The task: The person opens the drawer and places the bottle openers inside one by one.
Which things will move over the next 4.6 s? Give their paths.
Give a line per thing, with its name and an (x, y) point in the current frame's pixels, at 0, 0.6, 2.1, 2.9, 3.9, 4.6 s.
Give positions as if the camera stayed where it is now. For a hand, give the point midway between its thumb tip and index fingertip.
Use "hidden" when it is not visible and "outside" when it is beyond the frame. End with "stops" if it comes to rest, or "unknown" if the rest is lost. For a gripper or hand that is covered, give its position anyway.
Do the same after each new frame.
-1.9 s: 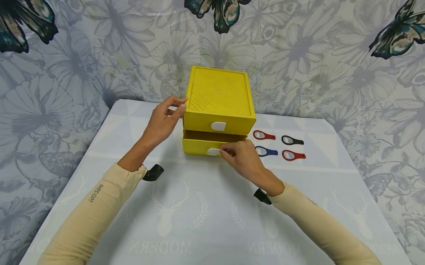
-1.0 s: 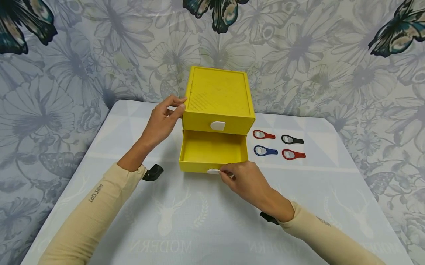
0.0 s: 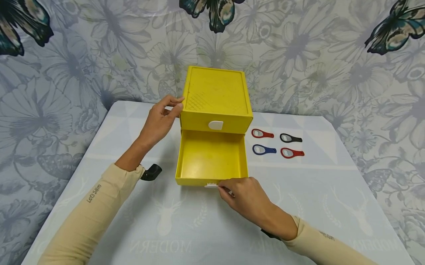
right hand: (218, 190) (220, 188) (267, 142) (259, 149) stops

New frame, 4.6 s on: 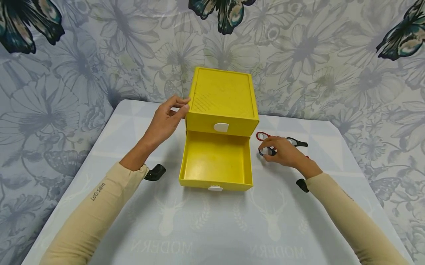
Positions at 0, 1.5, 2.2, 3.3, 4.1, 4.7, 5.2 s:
blue bottle opener: (268, 151) (265, 151) (251, 156) (214, 157) (207, 159) (200, 162) (201, 161)
right hand: (262, 155) (259, 154) (244, 161) (206, 162) (198, 165) (198, 162) (208, 156)

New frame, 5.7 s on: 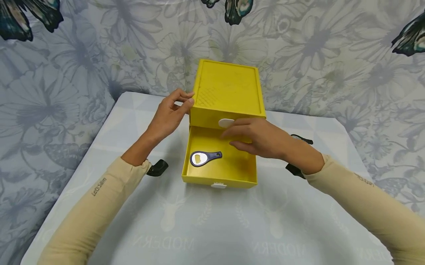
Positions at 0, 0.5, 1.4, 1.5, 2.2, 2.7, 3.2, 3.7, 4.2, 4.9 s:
red bottle opener: hidden (301, 155) (301, 155) (301, 155) (301, 155) (299, 154) (300, 154) (298, 153) (297, 148) (289, 149)
right hand: (227, 144) (248, 129) (287, 128) (290, 131) (296, 149) (295, 156) (294, 156) (294, 156) (292, 151) (286, 151)

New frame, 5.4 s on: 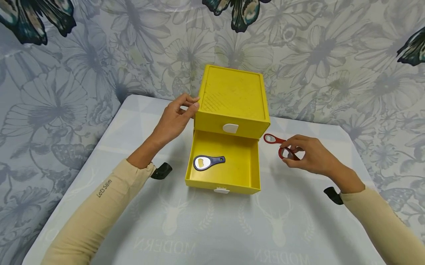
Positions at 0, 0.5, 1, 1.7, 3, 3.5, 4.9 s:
red bottle opener: (289, 154) (278, 150) (267, 149) (245, 153) (233, 153) (235, 155) (235, 156)
right hand: (285, 157) (274, 154) (262, 152) (238, 155) (229, 156) (235, 161) (232, 200)

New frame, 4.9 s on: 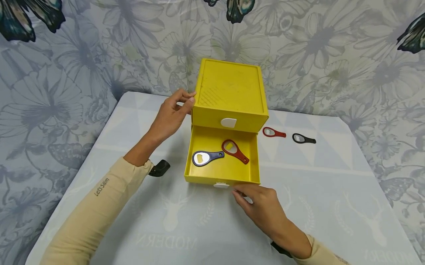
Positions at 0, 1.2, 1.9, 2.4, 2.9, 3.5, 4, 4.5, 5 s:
yellow plastic drawer: (222, 160) (222, 157) (223, 146) (223, 140) (222, 136) stops
right hand: (233, 194) (226, 189) (226, 165) (227, 147) (227, 143) (227, 141) (227, 141) (229, 147) (228, 151)

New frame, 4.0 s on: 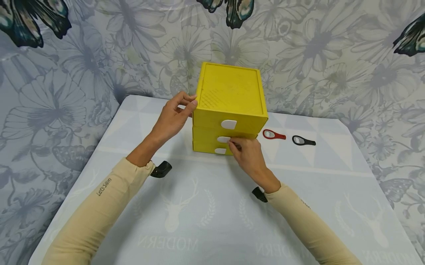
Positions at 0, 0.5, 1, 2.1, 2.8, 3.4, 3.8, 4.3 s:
yellow plastic drawer: (220, 150) (220, 150) (220, 150) (220, 149) (219, 151) (219, 155) (219, 160) (219, 164)
right hand: (228, 143) (229, 148) (228, 153) (225, 152) (225, 155) (226, 169) (225, 180) (225, 189)

